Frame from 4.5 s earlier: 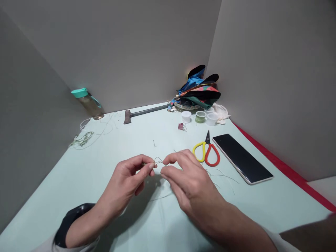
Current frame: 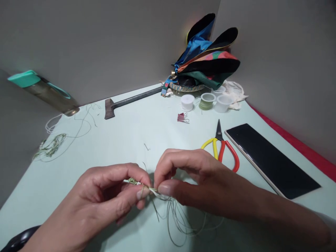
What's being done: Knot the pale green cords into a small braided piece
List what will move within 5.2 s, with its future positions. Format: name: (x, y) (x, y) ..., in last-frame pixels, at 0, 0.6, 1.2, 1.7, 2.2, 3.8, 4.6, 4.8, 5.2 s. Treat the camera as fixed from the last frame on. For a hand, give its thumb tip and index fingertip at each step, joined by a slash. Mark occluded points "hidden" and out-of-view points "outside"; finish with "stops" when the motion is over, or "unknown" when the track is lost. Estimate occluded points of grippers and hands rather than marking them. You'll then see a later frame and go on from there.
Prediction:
pale green braided cord bundle: (148, 188) (144, 195) (142, 209) (140, 224) (138, 189) (135, 181) (150, 191) (149, 194) (152, 194)
left hand: (150, 184)/(147, 195) (149, 190)/(140, 203) unknown
right hand: (156, 190)/(164, 197) (154, 202)/(165, 199) (159, 195)/(170, 197) (157, 167)/(158, 170) (162, 156)/(157, 163) unknown

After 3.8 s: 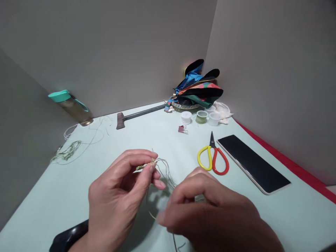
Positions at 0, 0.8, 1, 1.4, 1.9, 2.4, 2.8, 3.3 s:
pale green braided cord bundle: (154, 162) (161, 173) (161, 176) (163, 177) (166, 176) (164, 178) (163, 174) (164, 175)
left hand: (155, 160)/(156, 167) (153, 178)/(163, 176) (151, 179)/(162, 175) (152, 180)/(162, 175) (157, 182)/(168, 176) (156, 185)/(163, 179) (155, 178)/(159, 173) (154, 184)/(163, 177)

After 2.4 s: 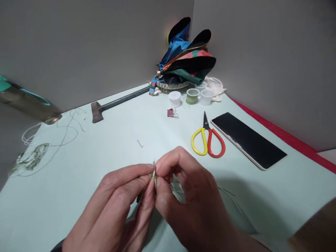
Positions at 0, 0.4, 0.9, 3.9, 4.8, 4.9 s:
pale green braided cord bundle: (154, 177) (151, 174) (153, 175) (139, 163) hidden hidden
left hand: (145, 186)/(153, 179) (143, 178)/(148, 171) (141, 188)/(152, 178) (133, 163)/(141, 174) unknown
right hand: (165, 180)/(163, 181) (154, 180)/(160, 170) (153, 183)/(160, 172) (165, 224)/(187, 232) unknown

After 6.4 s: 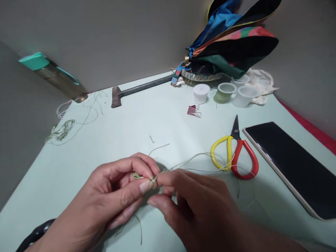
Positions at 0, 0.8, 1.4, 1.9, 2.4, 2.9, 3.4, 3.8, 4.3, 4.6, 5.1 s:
pale green braided cord bundle: (154, 181) (151, 179) (154, 181) (151, 178) (148, 175) (151, 176) (158, 177) stops
left hand: (160, 172)/(159, 182) (157, 173)/(158, 184) (159, 178)/(155, 186) (158, 166)/(158, 172) (153, 171)/(154, 181) (153, 167)/(148, 188) (163, 167)/(158, 175) (168, 160)/(163, 163) (160, 169)/(157, 177) (167, 163)/(162, 169) (160, 170)/(156, 185)
right hand: (158, 194)/(158, 200) (165, 208)/(179, 226) (164, 213)/(184, 229) (166, 215)/(182, 234) (170, 212)/(183, 239) (169, 192)/(169, 200) (155, 199)/(159, 211) (166, 198)/(174, 213) (171, 205)/(187, 222) (174, 212)/(192, 226) (179, 190)/(182, 207)

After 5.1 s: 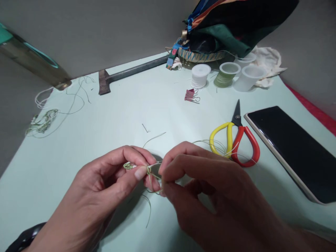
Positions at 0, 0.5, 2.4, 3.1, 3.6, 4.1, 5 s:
pale green braided cord bundle: (149, 169) (149, 169) (153, 176) (159, 184) (158, 186) (154, 179) (153, 175)
left hand: (152, 161)/(148, 178) (148, 162)/(144, 175) (158, 175)/(148, 183) unknown
right hand: (174, 182)/(177, 203) (165, 196)/(175, 218) (189, 199)/(184, 210) (181, 158)/(174, 181) (172, 130)/(166, 139) (190, 135)/(170, 137) (159, 220)/(158, 232)

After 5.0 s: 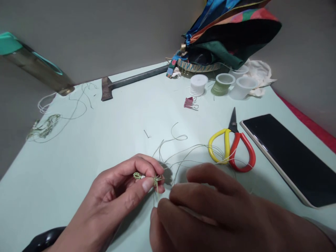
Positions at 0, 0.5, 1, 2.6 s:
pale green braided cord bundle: (155, 180) (156, 182) (154, 180) (161, 190)
left hand: (153, 175)/(156, 186) (157, 170)/(158, 187) (157, 173)/(155, 188) (165, 183)/(157, 199)

